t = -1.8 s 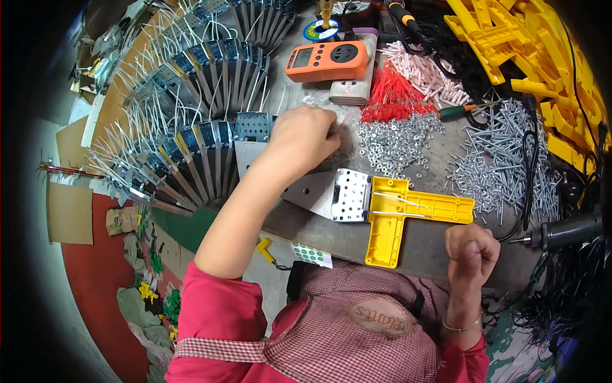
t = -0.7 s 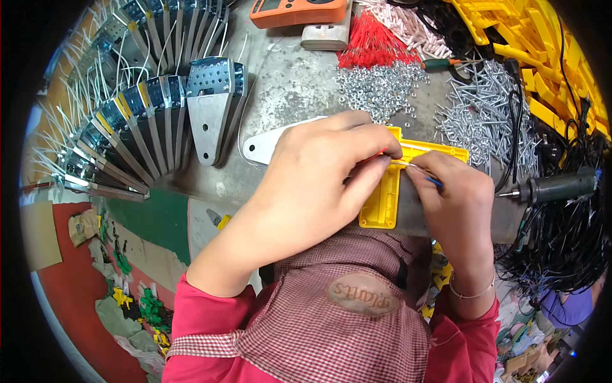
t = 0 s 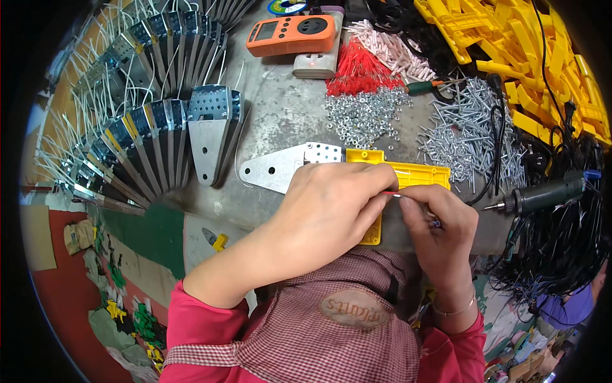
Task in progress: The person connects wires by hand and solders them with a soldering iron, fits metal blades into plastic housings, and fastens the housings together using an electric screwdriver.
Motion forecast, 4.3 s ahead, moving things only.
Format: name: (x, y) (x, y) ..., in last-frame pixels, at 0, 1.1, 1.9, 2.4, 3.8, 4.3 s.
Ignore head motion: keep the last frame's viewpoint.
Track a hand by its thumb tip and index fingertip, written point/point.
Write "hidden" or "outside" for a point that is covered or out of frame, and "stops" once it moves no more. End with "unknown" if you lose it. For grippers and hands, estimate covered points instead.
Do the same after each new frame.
yellow housing with metal blade: (359, 157) (360, 190) (368, 159) (367, 159) (370, 210) (369, 204)
small red wire: (389, 193) (359, 199) (356, 225) (346, 216) (389, 169) (381, 197)
black power cord: (486, 190) (485, 179) (479, 180) (480, 187) (490, 178) (481, 186)
left hand: (375, 198)/(380, 186) (378, 193)/(384, 180) (370, 207)/(376, 199) (372, 206)/(380, 197) (367, 167)/(373, 159) (373, 177)/(378, 166)
right hand: (403, 204)/(406, 191) (397, 194)/(399, 193) (390, 219)/(395, 212) (393, 207)/(399, 196) (404, 178)/(406, 167) (404, 234)/(412, 209)

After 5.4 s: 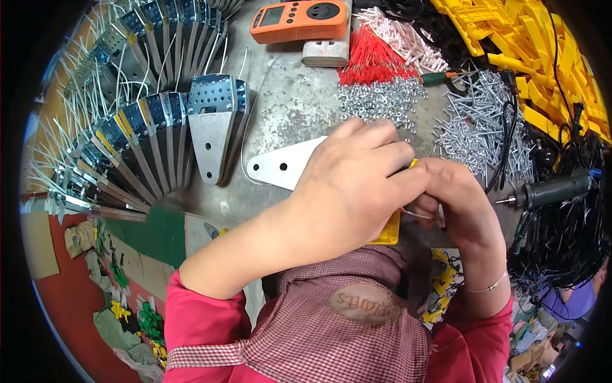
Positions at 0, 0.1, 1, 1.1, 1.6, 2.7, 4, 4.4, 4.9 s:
yellow housing with metal blade: (298, 165) (296, 165) (378, 183) (295, 163) (387, 210) stops
small red wire: (405, 211) (403, 206) (393, 205) (392, 203) (388, 195) stops
black power cord: (497, 177) (501, 176) (500, 176) (501, 169) (504, 160) (469, 208) stops
solder wire: (244, 139) (244, 139) (244, 139) (244, 140) (242, 143) (255, 88) (301, 89) (300, 88) (304, 91)
black and orange soldering iron: outside outside outside outside outside outside (531, 151) stops
left hand: (397, 188)/(405, 182) (396, 187)/(403, 178) (390, 186)/(397, 178) (394, 189)/(401, 182) (267, 208)/(259, 183) (259, 219)/(239, 212) (392, 167)/(409, 146) (394, 171)/(409, 153) (396, 176)/(417, 157)
right hand: (415, 191)/(409, 188) (414, 192)/(418, 180) (417, 188)/(423, 180) (414, 191)/(422, 188) (447, 173)/(439, 177) (447, 52)/(442, 34) (555, 127)/(538, 128) (555, 126)/(539, 132) (552, 126)/(533, 127)

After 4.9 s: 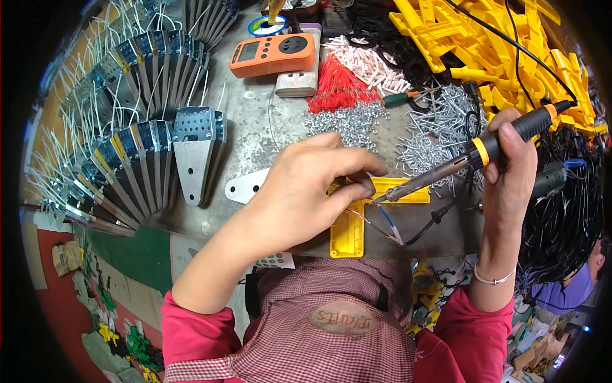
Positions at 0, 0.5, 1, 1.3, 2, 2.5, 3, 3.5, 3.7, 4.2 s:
yellow housing with metal blade: (346, 213) (346, 213) (346, 213) (346, 213) (346, 213) (329, 171) (335, 195) (335, 194) (341, 226) (347, 220)
small red wire: (354, 213) (354, 213) hidden hidden hidden hidden (354, 215) (353, 201) (371, 194) (344, 228)
black power cord: (438, 214) (438, 214) (438, 214) (438, 214) (438, 214) (438, 214) (466, 189) (460, 185) (464, 184) (461, 190)
solder wire: (270, 120) (272, 127) (276, 124) (273, 127) (228, 147) stops
black and orange soldering iron: (481, 151) (500, 168) (487, 162) (484, 167) (427, 28) (359, 16) stops
left hand: (355, 190)/(372, 171) (330, 206)/(342, 181) (354, 200)/(356, 174) (348, 209)/(352, 187) (341, 226)/(350, 209) (339, 207)/(347, 192) (338, 220)/(346, 208) (338, 222)/(339, 210) (353, 198)/(357, 179) (351, 211)/(351, 199)
right hand: (506, 122)/(489, 127) (529, 140)/(509, 142) (514, 131)/(498, 134) (513, 135)/(497, 141) (440, 24)/(435, 23) (405, 166)/(400, 146) (386, 223)/(394, 213) (368, 226)/(373, 214) (398, 208)/(400, 211) (374, 206)/(377, 211)

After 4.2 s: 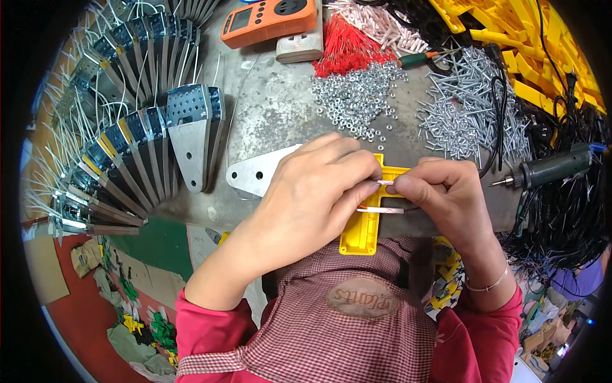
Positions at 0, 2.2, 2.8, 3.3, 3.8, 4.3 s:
yellow housing with metal blade: (365, 201) (354, 139) (354, 139) (344, 180) (339, 174) (335, 173)
small red wire: (361, 209) hidden hidden (369, 175) stops
black power cord: (491, 165) (485, 113) (485, 113) (467, 215) (449, 192) (446, 189)
left hand: (369, 189)/(369, 175) (432, 201)/(455, 174) (434, 218)/(412, 124) (370, 241)/(381, 199) (356, 219)/(385, 195) (354, 221)/(383, 185)
right hand: (395, 182)/(398, 187) (392, 191)/(392, 213) (497, 79)/(491, 37) (478, 206)/(475, 191) (457, 201)/(455, 186) (453, 198)/(453, 183)

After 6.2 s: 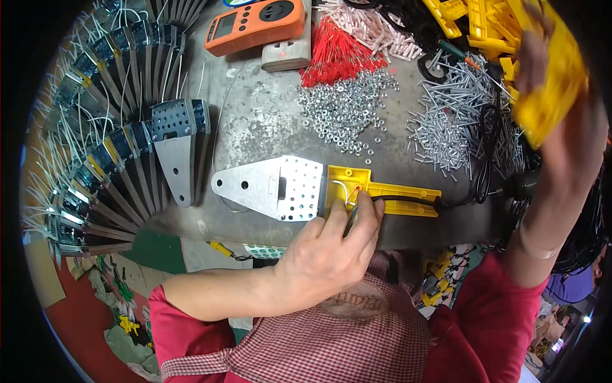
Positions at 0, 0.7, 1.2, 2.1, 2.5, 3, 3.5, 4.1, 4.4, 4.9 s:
yellow housing with metal blade: (333, 191) (330, 192) (333, 194) (324, 193) (329, 193) (321, 196) (308, 195) (284, 182) (283, 175) (331, 196)
black power cord: (442, 203) (442, 203) (438, 210) (493, 143) stops
yellow housing cover: (553, 77) (520, 222) (479, 229) (532, 217) (506, 216) (362, 210) (348, 208) (330, 217) (329, 213) (365, 217)
left hand: (351, 239)/(375, 205) (345, 240)/(380, 205) (343, 246)/(366, 208) (346, 242)/(374, 202) (352, 239)/(372, 202) (294, 275)/(300, 251) (349, 272)/(360, 246) (340, 273)/(353, 231) (337, 272)/(349, 233) (364, 270)/(386, 246)

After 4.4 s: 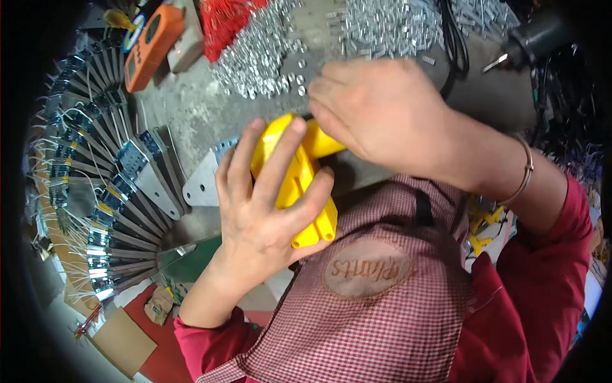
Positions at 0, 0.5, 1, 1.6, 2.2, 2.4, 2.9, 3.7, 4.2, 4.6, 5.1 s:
yellow housing with metal blade: (228, 151) (291, 147) (298, 146) (300, 150) (297, 151) (298, 152) (290, 156) (282, 156) (301, 179) stops
yellow housing cover: (298, 165) (340, 152) (348, 150) (340, 149) (345, 150) (345, 148) (335, 149) (330, 149) (319, 160) stops
few silver screws: hidden hidden outside (284, 109) (281, 93) (279, 97) (411, 93) (425, 70) (413, 102) stops
left hand: (333, 225)/(319, 178) (359, 213)/(372, 177) (362, 213)/(375, 178) (371, 218)/(384, 179) (379, 218)/(378, 179) (385, 225)/(379, 182) (364, 218)/(376, 185) (359, 220)/(372, 178) (317, 93)/(306, 73) (320, 57)/(311, 39) (333, 265)/(327, 248)
right hand: (325, 119)/(335, 109) (391, 6)/outside (391, 5)/outside (324, 113)/(312, 102) (304, 116)/(305, 103) (294, 110)/(295, 104) (430, 100)/(429, 84) (414, 101)/(420, 92) outside (394, 4)/(381, 6) (374, 245)/(376, 238)

